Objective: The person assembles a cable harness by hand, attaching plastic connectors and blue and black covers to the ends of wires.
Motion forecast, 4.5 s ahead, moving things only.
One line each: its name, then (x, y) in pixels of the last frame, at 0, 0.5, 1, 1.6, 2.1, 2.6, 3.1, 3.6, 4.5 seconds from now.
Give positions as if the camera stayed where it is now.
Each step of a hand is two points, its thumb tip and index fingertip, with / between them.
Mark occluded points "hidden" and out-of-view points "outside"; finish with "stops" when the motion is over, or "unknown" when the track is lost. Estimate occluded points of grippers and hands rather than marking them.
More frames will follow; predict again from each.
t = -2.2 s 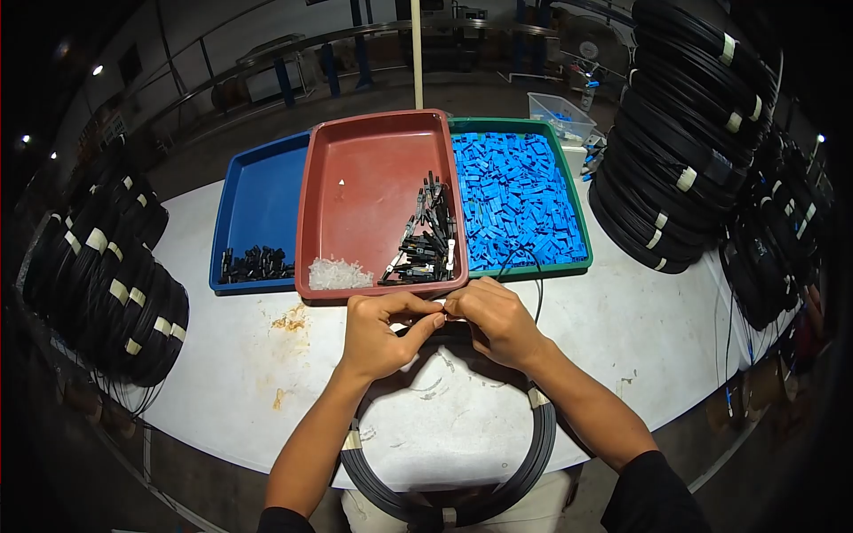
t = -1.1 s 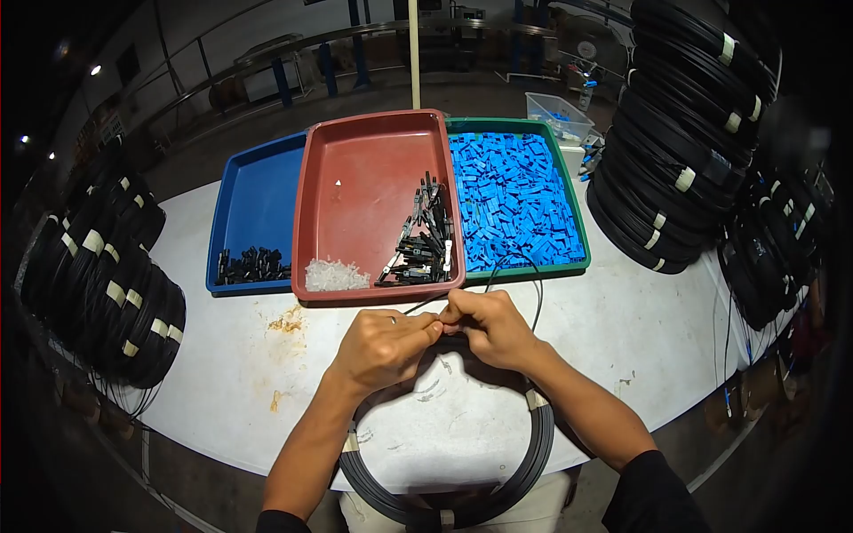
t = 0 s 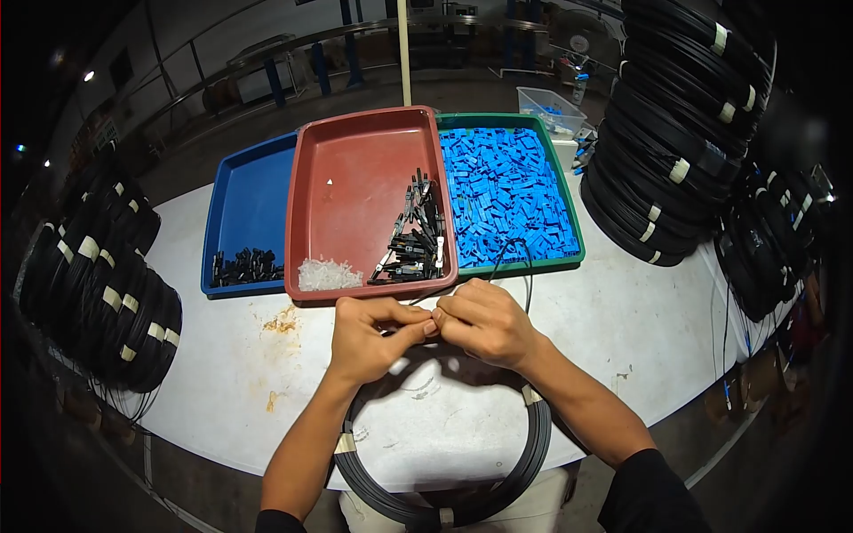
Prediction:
coiled black cable with tape bands: (443, 428) (443, 424) (444, 424) (443, 424) (442, 423) (432, 429) (426, 425) (414, 408) (423, 410)
black cable connector: hidden (433, 306) (428, 301) (419, 302) (417, 302) (413, 306) (363, 266) (372, 285) (373, 295)
left hand: (428, 324)/(427, 313) (422, 314)/(426, 298) (414, 308)/(409, 272) (413, 306)/(406, 275) (413, 309)/(407, 287) (409, 314)/(406, 302) (294, 260)/(303, 244) (331, 265)/(344, 256) (333, 262)/(347, 260)
right hand: (441, 329)/(452, 325) (448, 311)/(439, 302) (456, 308)/(440, 293) (464, 308)/(428, 297) (460, 318)/(421, 303) (448, 316)/(422, 302) (396, 278)/(364, 258) (414, 299)/(377, 275) (408, 308)/(377, 291)

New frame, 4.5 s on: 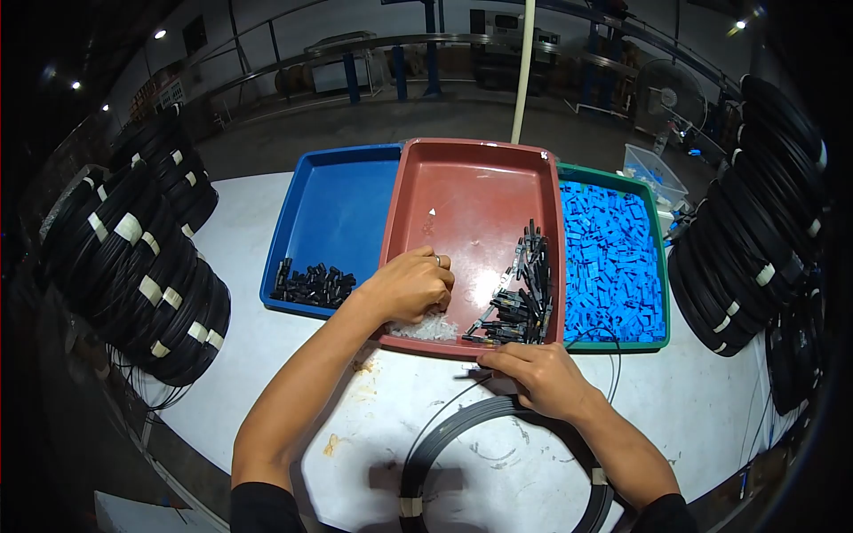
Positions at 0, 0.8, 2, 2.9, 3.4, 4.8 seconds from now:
coiled black cable with tape bands: (507, 485) (516, 498) (522, 497) (522, 497) (522, 496) (525, 506)
black cable connector: (477, 360) (552, 367) (557, 380) (557, 382) (557, 382) (545, 406)
small clear plastic cap: hidden (536, 365) (540, 377) (540, 379) (541, 378) (530, 403)
left hand: (428, 306)/(443, 306) (531, 366)/(531, 358) (528, 381)/(534, 373) (530, 382)/(532, 373) (531, 383)/(531, 374) (512, 397)/(534, 400)
right hand: (509, 379)/(484, 359) (576, 376)/(569, 365) (573, 389)/(575, 378) (571, 390)/(575, 380) (571, 391)/(574, 380) (557, 410)/(565, 402)

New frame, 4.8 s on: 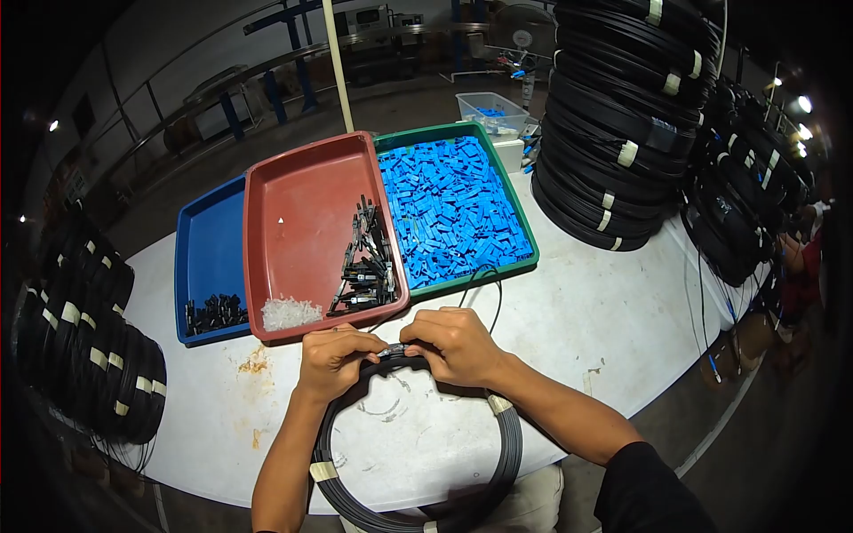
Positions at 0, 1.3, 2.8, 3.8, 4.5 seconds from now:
coiled black cable with tape bands: (417, 450) (427, 420) (430, 402) (409, 446) (409, 447)
black cable connector: (395, 350) (453, 269) (454, 266) (398, 332) (392, 334)
left hand: (366, 351)/(381, 347) (425, 233)/(438, 218) (439, 190)/(438, 182) (358, 331)/(353, 317) (377, 336)/(377, 326)
right hand: (408, 351)/(408, 341) (461, 278)/(461, 271) (467, 275)/(466, 266) (411, 337)/(407, 322) (405, 346)/(394, 328)

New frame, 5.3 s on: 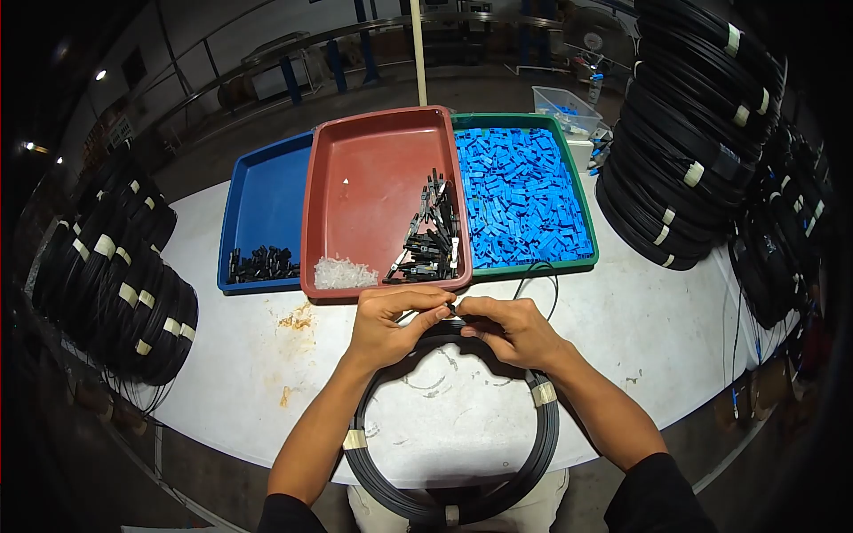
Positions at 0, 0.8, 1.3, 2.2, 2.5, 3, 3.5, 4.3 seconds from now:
blue connector cover: hidden hidden (442, 302) (438, 309) (446, 321) (446, 310) (447, 318) (446, 322)
left hand: (444, 310)/(448, 296) (443, 311)/(448, 299) (436, 304)/(441, 292) (444, 316)/(439, 263) (454, 330)/(451, 280) (447, 319)/(446, 300) (451, 323)/(449, 307) (451, 327)/(449, 312)
right hand: (466, 334)/(452, 304) (466, 334)/(456, 307) (477, 310)/(478, 294) (481, 311)/(480, 299) (473, 321)/(475, 307) (474, 316)/(478, 299) (477, 317)/(478, 303) (479, 317)/(478, 310)

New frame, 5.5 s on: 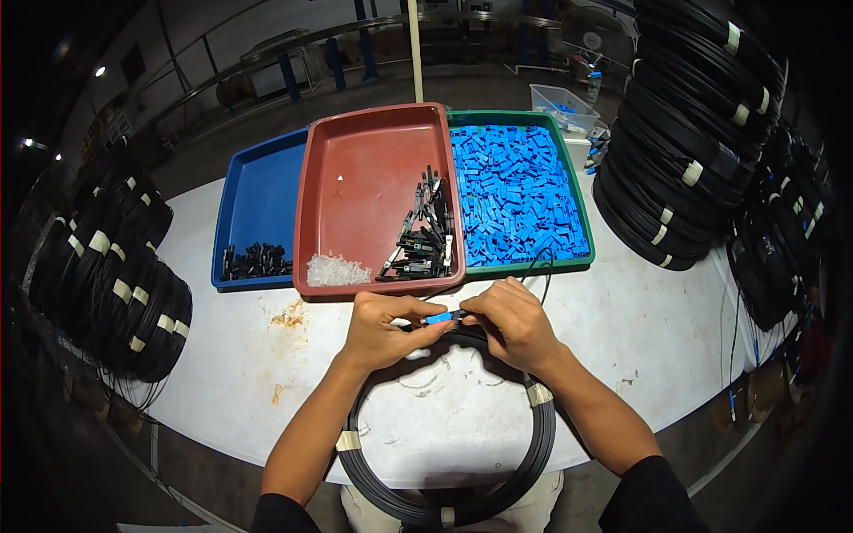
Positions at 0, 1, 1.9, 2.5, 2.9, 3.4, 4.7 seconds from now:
left hand: (444, 322)/(441, 306) (453, 329)/(455, 316) (446, 325)/(444, 279) (444, 324)/(445, 276) (443, 326)/(446, 278) (442, 326)/(446, 278) (443, 330)/(446, 288)
right hand: (468, 316)/(467, 308) (471, 323)/(469, 310) (468, 319)/(471, 308) (465, 319)/(470, 308) (462, 322)/(469, 311) (465, 319)/(472, 309) (495, 294)/(487, 283)

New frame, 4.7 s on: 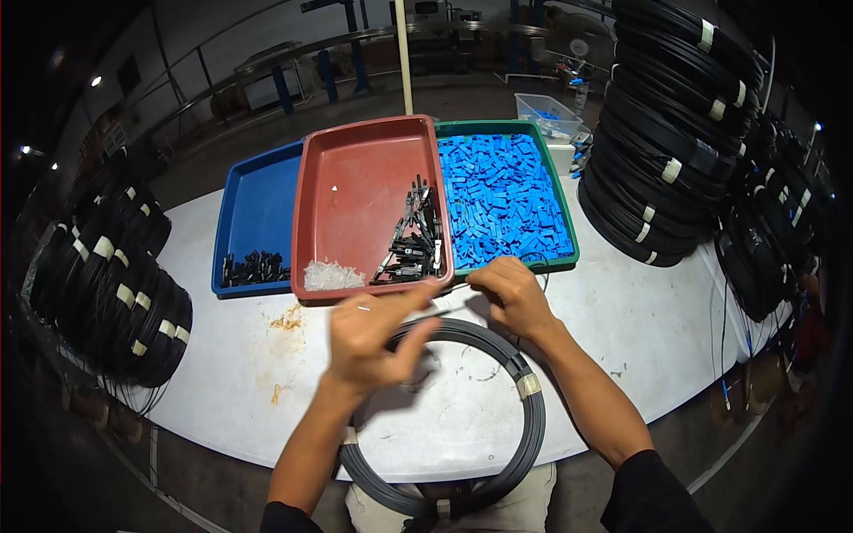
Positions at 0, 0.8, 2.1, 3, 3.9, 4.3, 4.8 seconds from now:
coiled black cable with tape bands: (443, 418) (438, 425) (369, 428) (428, 430) (420, 424) (416, 436) (376, 433)
black cable connector: hidden (305, 340) (373, 370) (504, 425) (523, 353) (531, 310) (449, 311)
blue connector cover: hidden (290, 346) (366, 388) (503, 443) (561, 292) (547, 313) (461, 311)
left hand: (432, 324)/(432, 283) (552, 419)/(536, 386) (285, 398)/(286, 334) (344, 411)/(354, 371) (341, 412)/(344, 405) (338, 431)/(356, 425) (351, 470)/(345, 457)
right hand: (483, 293)/(474, 282) (513, 281)/(488, 251) (548, 365)/(553, 369) (493, 343)/(520, 326) (519, 313)/(535, 306) (471, 260)/(469, 255) (303, 255)/(309, 251)

